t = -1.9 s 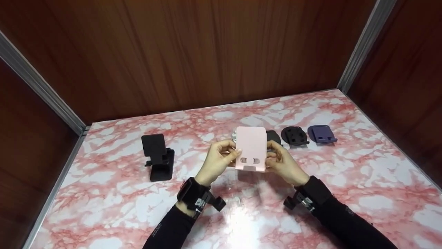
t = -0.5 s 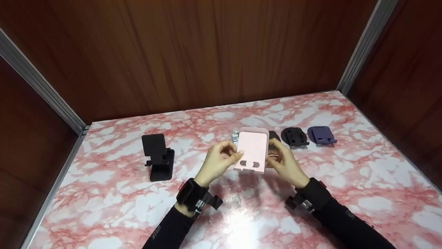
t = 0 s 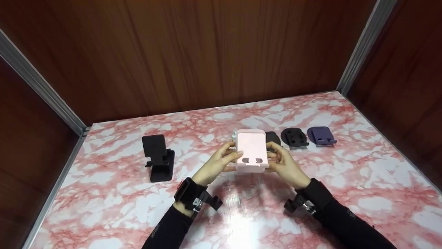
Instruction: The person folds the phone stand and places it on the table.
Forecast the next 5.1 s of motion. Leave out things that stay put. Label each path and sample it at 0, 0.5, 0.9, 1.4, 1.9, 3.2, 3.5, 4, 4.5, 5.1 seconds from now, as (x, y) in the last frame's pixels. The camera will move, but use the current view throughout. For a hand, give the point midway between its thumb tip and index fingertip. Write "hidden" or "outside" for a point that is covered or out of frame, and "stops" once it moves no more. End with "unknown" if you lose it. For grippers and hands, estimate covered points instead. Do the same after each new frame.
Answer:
pink phone stand: (251, 150) (250, 150) (251, 151) (251, 151) (250, 153) (236, 147) (223, 144) (216, 144) stops
left hand: (245, 146) (244, 145) (245, 146) (246, 148) (245, 150) (231, 146) (219, 140) (213, 140) (216, 144) (213, 146)
right hand: (264, 153) (267, 145) (267, 147) (265, 147) (264, 149) (266, 145) (269, 144) (266, 146) stops

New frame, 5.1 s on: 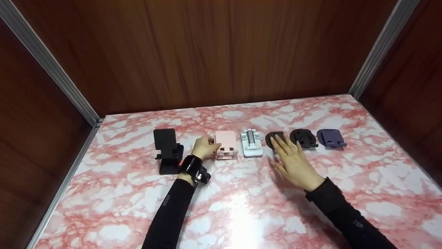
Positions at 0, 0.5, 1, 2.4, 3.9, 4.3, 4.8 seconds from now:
black folding phone stand: (168, 151) (168, 151) (168, 151) (168, 151) (174, 151) (196, 151) (222, 150)
left hand: (222, 143) (223, 134) (234, 136) (178, 135) (169, 142) (192, 140) (219, 138)

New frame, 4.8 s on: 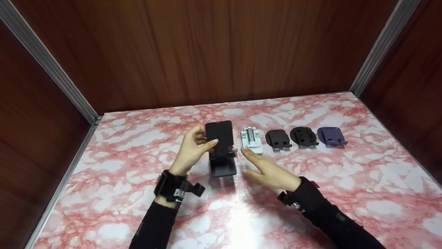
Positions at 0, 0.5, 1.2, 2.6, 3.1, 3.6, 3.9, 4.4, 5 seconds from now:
black folding phone stand: (221, 148) (233, 149) (234, 150) (237, 151) (240, 153) (238, 152) (237, 153) (238, 150) (240, 150)
left hand: (218, 136) (231, 137) (229, 141) (232, 137) (232, 144) (234, 144) (234, 147) (229, 143) (233, 149)
right hand: (246, 156) (249, 155) (249, 160) (249, 154) (252, 147) (249, 152) (249, 153) (250, 150) (255, 149)

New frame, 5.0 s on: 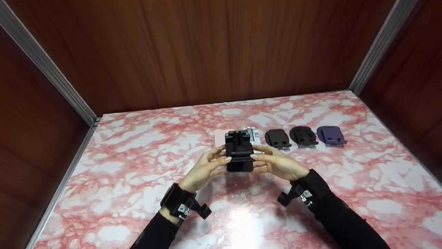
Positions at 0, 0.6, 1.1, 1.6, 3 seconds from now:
black folding phone stand: (239, 151) (239, 150) (239, 150) (239, 149) (197, 140)
left hand: (232, 150) (233, 152) (233, 155) (232, 154) (193, 143)
right hand: (254, 149) (254, 151) (254, 153) (254, 152) (269, 152)

